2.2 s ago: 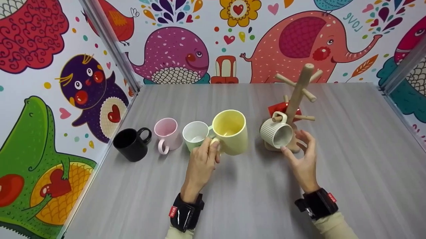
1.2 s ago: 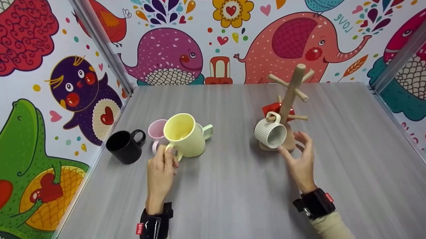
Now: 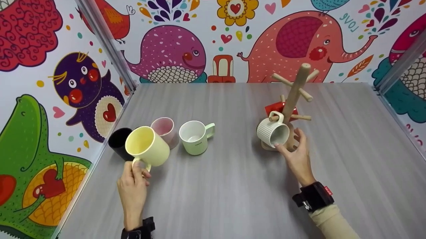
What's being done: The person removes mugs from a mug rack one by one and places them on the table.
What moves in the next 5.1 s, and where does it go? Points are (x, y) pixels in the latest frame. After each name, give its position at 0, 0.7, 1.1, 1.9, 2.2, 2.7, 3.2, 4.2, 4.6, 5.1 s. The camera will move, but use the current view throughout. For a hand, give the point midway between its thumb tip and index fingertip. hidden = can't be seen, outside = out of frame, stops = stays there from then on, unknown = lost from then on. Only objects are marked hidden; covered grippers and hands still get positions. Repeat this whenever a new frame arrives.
yellow mug: (147, 147) (137, 157) (136, 160) (135, 161) stops
left hand: (140, 168) (131, 178) (130, 181) (131, 181) (130, 182) (130, 181) (131, 182) (134, 181) (133, 181) (129, 181)
right hand: (287, 139) (282, 136) (281, 135) (284, 135) (280, 135) (277, 133) stops

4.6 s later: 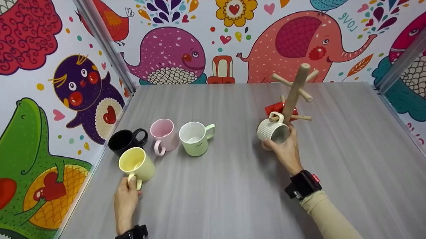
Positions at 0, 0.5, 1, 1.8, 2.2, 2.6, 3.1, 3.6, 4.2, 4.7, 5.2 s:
white ribbed mug: (273, 132) (273, 132) (273, 132) (273, 132) (273, 132) (274, 134) (273, 135) (273, 136) (272, 139) (270, 142) (267, 145)
left hand: (134, 183) (130, 183) (123, 177) (144, 166) (152, 164) (160, 161) (170, 159) (181, 155) (200, 151) (218, 147) (230, 144)
right hand: (276, 135) (276, 135) (276, 135) (276, 136) (277, 136) (277, 138) (277, 139) (276, 140) (275, 143) (273, 145) (270, 147)

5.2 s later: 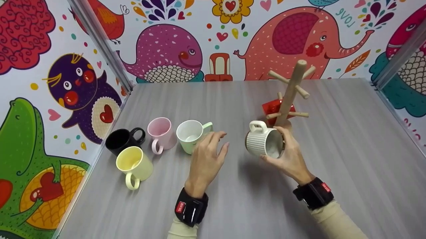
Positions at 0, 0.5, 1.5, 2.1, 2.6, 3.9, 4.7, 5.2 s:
white ribbed mug: (264, 143) (263, 144) (260, 150) (258, 153) (259, 157) (256, 156) (254, 151) (246, 148)
left hand: (227, 142) (237, 140) (244, 140) (246, 142) (247, 147) (239, 149) (233, 148) (225, 146)
right hand: (267, 144) (266, 146) (261, 152) (259, 156) (259, 159) (256, 156) (258, 152) (269, 146)

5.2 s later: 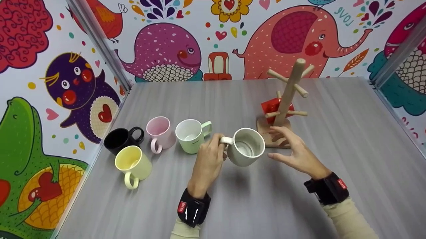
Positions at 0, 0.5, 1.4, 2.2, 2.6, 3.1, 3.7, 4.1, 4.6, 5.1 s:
white ribbed mug: (246, 147) (240, 146) (217, 147) (187, 151) (177, 156) (170, 159) (167, 164) stops
left hand: (225, 145) (218, 145) (196, 148) (168, 158) (158, 163) (152, 167) (150, 174) stops
right hand: (269, 145) (277, 138) (284, 134) (288, 131) (291, 129) (294, 127) (295, 125) (298, 124) (298, 120) (297, 115)

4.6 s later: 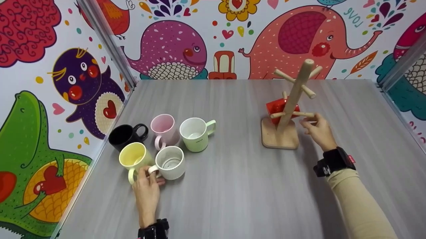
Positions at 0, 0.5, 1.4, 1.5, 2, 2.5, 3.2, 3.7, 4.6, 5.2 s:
left hand: (155, 173) (154, 172) (153, 176) (153, 177) (152, 177) (149, 167) (187, 156) (223, 158) (268, 166) (274, 170)
right hand: (303, 122) (303, 116) (301, 113) (301, 113) (301, 112) (300, 112) (296, 111) (295, 110) (291, 108) (289, 106)

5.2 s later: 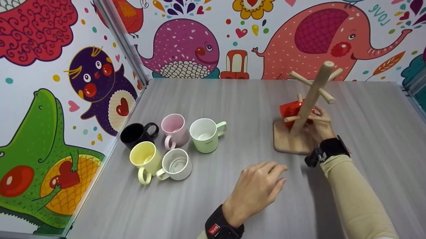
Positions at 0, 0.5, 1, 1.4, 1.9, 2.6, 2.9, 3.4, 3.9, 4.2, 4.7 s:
red mug: (296, 113) (296, 113) (296, 113) (296, 113) (296, 113) (293, 112) (299, 114) (298, 114) (299, 114) (298, 112) (298, 104)
left hand: (286, 178) (283, 178) (283, 178) (282, 179) (280, 179) (279, 178) (280, 178) (278, 178) stops
right hand: (304, 110) (312, 106) (317, 100) (303, 97) (302, 100) (304, 106) (308, 107) (309, 111) (310, 110) (312, 108) (312, 101)

